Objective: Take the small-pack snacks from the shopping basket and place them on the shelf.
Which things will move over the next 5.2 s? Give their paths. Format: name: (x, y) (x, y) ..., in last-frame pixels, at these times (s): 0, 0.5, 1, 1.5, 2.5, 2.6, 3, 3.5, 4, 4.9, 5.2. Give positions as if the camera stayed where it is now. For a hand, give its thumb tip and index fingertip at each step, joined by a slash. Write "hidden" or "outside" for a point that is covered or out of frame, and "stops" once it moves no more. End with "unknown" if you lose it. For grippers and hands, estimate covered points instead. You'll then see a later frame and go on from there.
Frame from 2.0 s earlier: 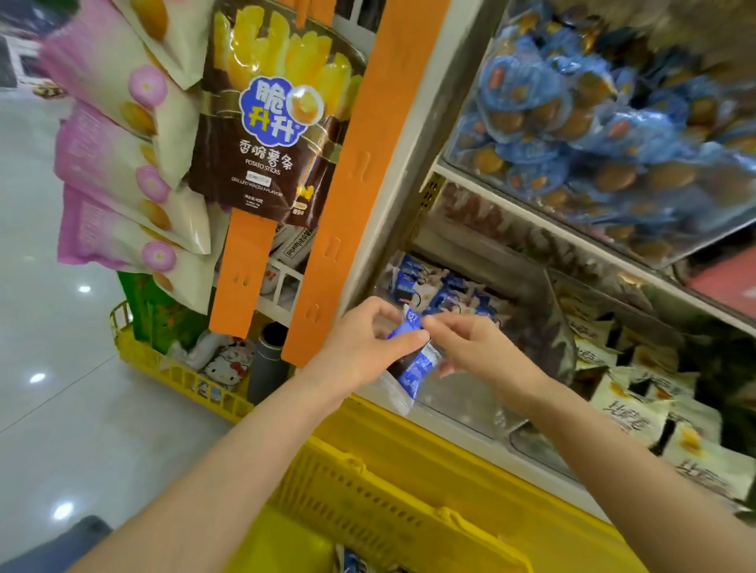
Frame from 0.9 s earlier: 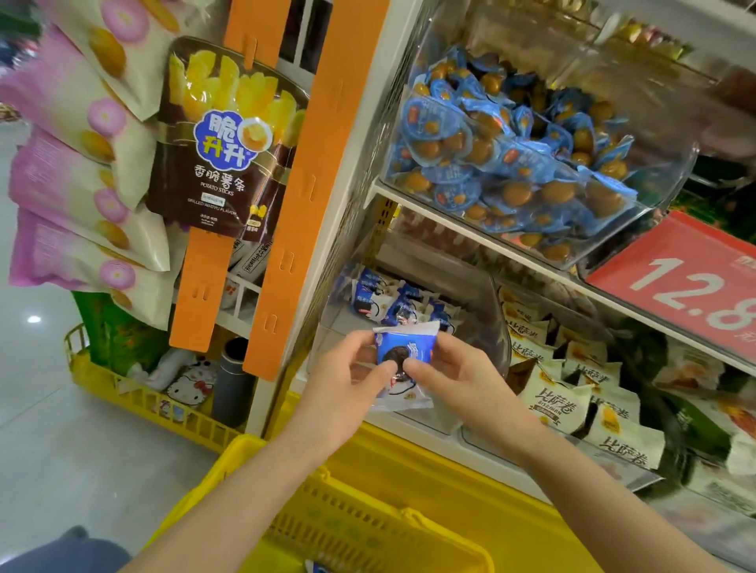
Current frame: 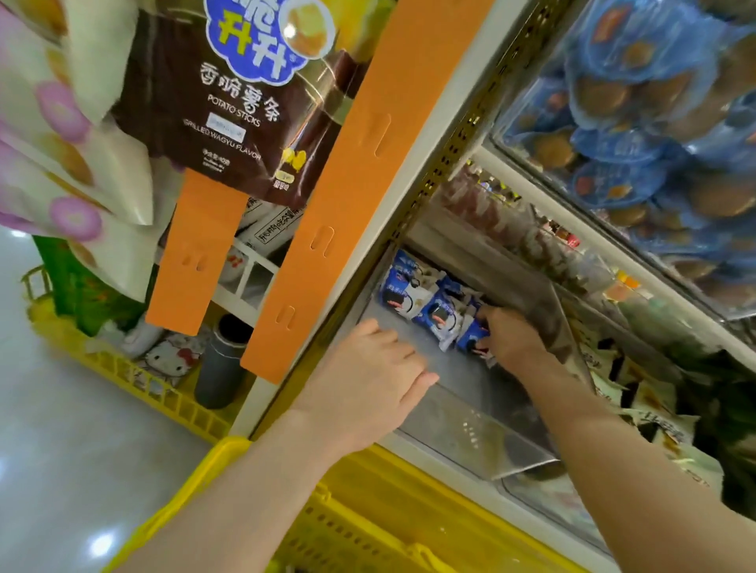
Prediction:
blue and white cookie packet: hidden hidden hidden outside outside outside outside outside (511, 396) (400, 295) (396, 298)
blue and white cookie packet: hidden hidden hidden hidden outside outside outside outside (370, 465) (322, 346) (326, 347)
left hand: (440, 361)/(419, 376) (446, 365)/(426, 368) (435, 410)/(434, 367) outside outside outside outside outside (403, 440)/(390, 420) (328, 325)/(318, 315) (334, 344)/(330, 318)
right hand: (480, 335)/(477, 317) (476, 328)/(486, 306) (499, 486)/(513, 424) outside outside outside outside outside (511, 394)/(514, 371) (394, 298)/(402, 273) (414, 277)/(419, 262)

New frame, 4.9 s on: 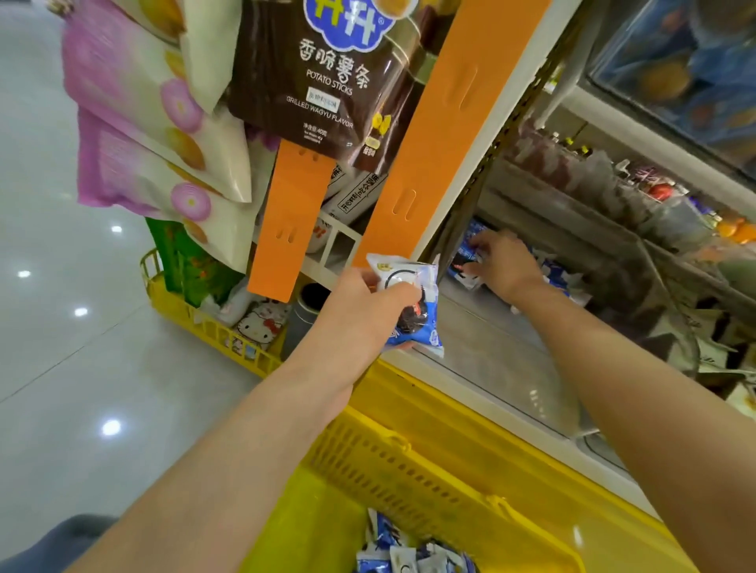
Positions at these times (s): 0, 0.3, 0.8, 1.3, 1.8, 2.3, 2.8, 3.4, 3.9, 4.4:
blue and white cookie packet: (409, 304) (416, 303) (511, 394) (574, 422) (535, 292) (506, 288) stops
left hand: (415, 284)/(402, 275) (422, 300)/(417, 276) (498, 355)/(486, 324) (578, 363)/(593, 374) (531, 320)/(505, 322) (525, 322)/(496, 339) (531, 335)/(522, 313) (485, 557)/(489, 541) outside outside
right hand: (464, 262)/(471, 238) (490, 238)/(493, 223) (530, 378)/(504, 381) (556, 421)/(548, 380) (532, 290)/(546, 281) (507, 291)/(513, 266) (557, 330)/(562, 292) outside/(479, 572) outside outside

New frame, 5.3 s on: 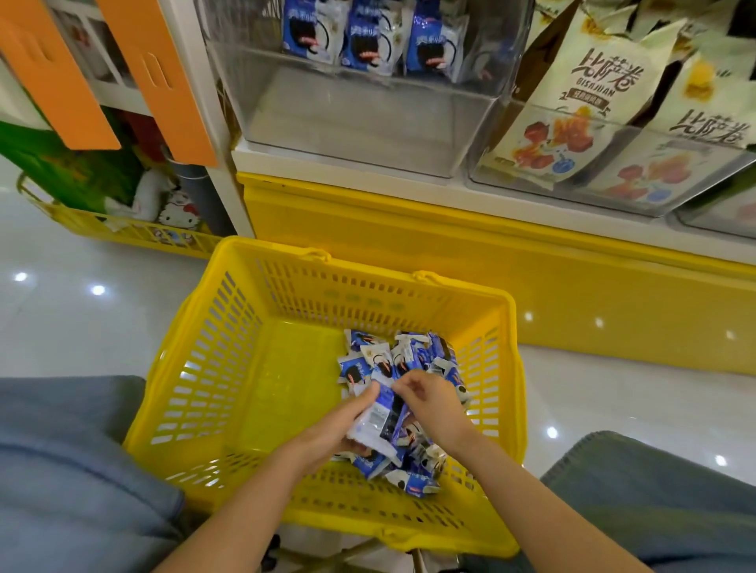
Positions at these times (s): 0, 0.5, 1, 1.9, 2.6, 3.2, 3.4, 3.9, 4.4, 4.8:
blue and white cookie packet: (412, 481) (411, 475) (411, 455) (402, 309) (432, 109) (397, 14) (412, 59) (422, 54) (419, 39) (416, 24)
blue and white cookie packet: (380, 419) (352, 382) (342, 378) (350, 297) (305, 134) (206, 7) (209, 5) outside (229, 33) (262, 89)
blue and white cookie packet: hidden hidden hidden (361, 338) (312, 195) (238, 83) (242, 81) (236, 69) (219, 58) (229, 94)
left hand: (385, 383)/(388, 391) (370, 389)/(362, 381) (363, 383)/(355, 374) (406, 312)/(397, 282) (365, 164)/(345, 120) (273, 20)/outside (272, 13)/outside outside outside/(274, 12) (258, 18)/(310, 80)
right hand: (392, 381)/(390, 393) (401, 471)/(415, 472) (407, 439)/(415, 449) (415, 290)/(416, 270) (432, 113)/(446, 93) (399, 50)/(412, 20) (412, 83)/(422, 57) (425, 48)/(432, 23) outside (264, 62)/(284, 86)

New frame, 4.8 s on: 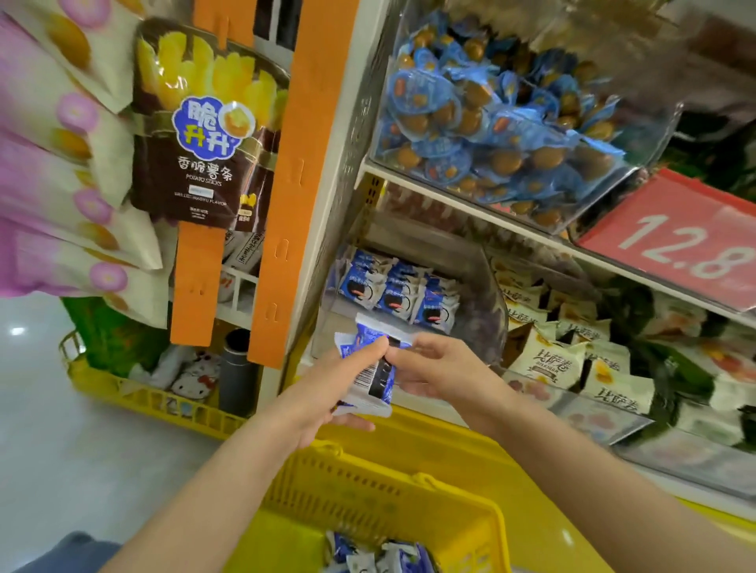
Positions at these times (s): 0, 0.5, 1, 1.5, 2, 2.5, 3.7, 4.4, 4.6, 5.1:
blue and white cookie packet: (376, 364) (379, 340) (368, 330) (375, 314) (379, 291) (369, 303) hidden (359, 293) stops
blue and white cookie packet: (352, 360) (367, 376) (350, 362) (342, 329) (307, 293) (303, 289) (356, 314) (364, 350) (379, 337) (409, 305)
left hand: (393, 343)/(391, 351) (344, 319)/(379, 344) (357, 333)/(369, 326) (369, 329)/(359, 305) (313, 274)/(303, 263) (301, 271)/(292, 260) (353, 306)/(349, 295) (372, 341)/(368, 321) (381, 336)/(371, 310) (379, 321)/(377, 322)
right hand: (379, 350)/(386, 362) (395, 355)/(388, 340) (393, 338)/(389, 309) (370, 310)/(369, 283) (373, 285)/(385, 284) (363, 302)/(373, 285) (366, 284)/(355, 298) (378, 333)/(376, 319) (379, 333)/(380, 330) (405, 304)/(409, 289)

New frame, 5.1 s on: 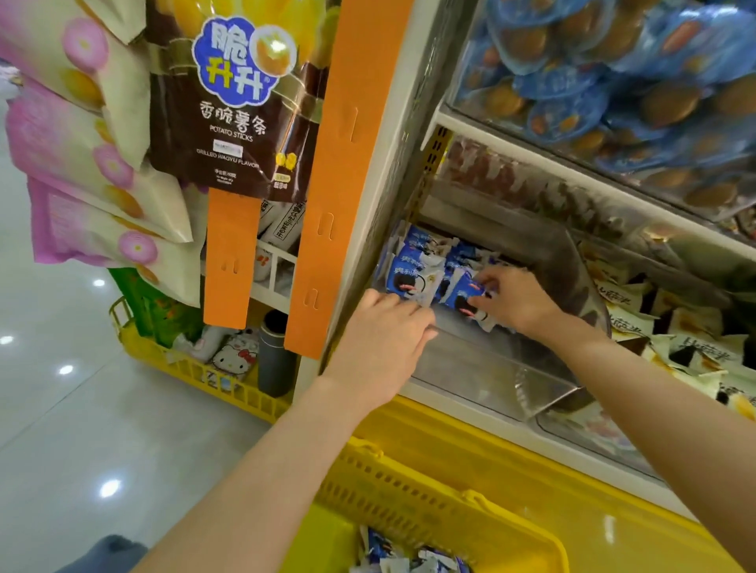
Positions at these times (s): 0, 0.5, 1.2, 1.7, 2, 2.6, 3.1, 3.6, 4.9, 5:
blue and white cookie packet: hidden hidden outside outside outside outside (439, 539) (498, 553) (508, 304) (508, 309)
blue and white cookie packet: hidden hidden outside outside outside outside (416, 541) (478, 519) (395, 307) (399, 307)
left hand: (440, 321)/(435, 321) (438, 320)/(433, 321) (445, 366)/(451, 335) (398, 560)/(399, 540) outside outside/(381, 567) (431, 530)/(422, 520) (502, 571)/(485, 502) (407, 293)/(395, 282) (410, 291)/(399, 281)
right hand: (468, 296)/(473, 277) (455, 293)/(453, 275) (540, 417)/(531, 384) (457, 565)/(454, 539) outside/(442, 567) outside/(441, 570) (444, 549)/(450, 535) outside/(486, 534) (501, 306)/(520, 289) (494, 311)/(513, 292)

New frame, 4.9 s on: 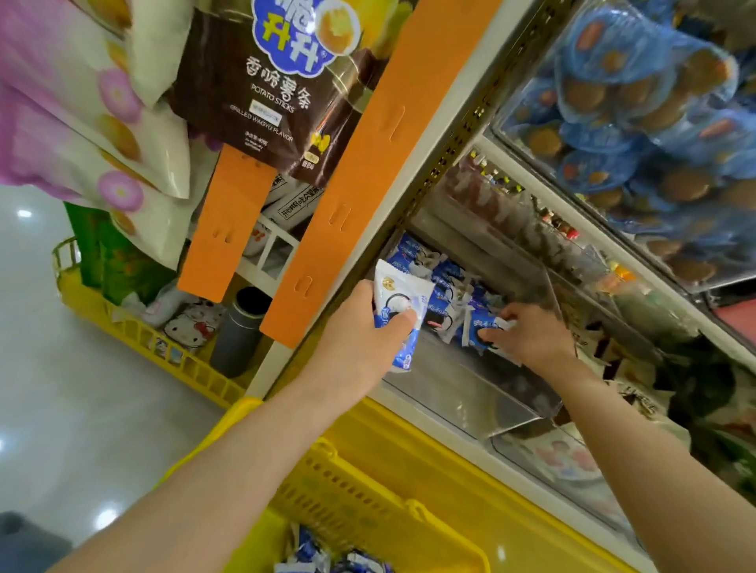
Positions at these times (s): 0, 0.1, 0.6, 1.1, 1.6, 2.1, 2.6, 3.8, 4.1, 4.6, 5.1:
blue and white cookie packet: (484, 327) (482, 332) (473, 334) stops
blue and white cookie packet: (399, 313) (402, 314) (396, 301) (400, 320) (432, 378) (459, 381) (417, 294) (385, 295) stops
left hand: (411, 301)/(401, 288) (413, 300)/(404, 288) (409, 287)/(396, 277) (411, 304)/(410, 291) (448, 382)/(466, 368) (445, 361)/(444, 339) (430, 330)/(426, 323) (413, 422)/(424, 396) (336, 532)/(344, 525) outside outside
right hand: (479, 329)/(497, 316) (470, 332)/(489, 317) (466, 337)/(473, 321) (472, 303)/(474, 295) (437, 359)/(446, 314) (469, 377)/(473, 355) (423, 288)/(430, 282) (458, 484)/(455, 445) (392, 563)/(394, 528) outside/(389, 569) outside/(380, 554)

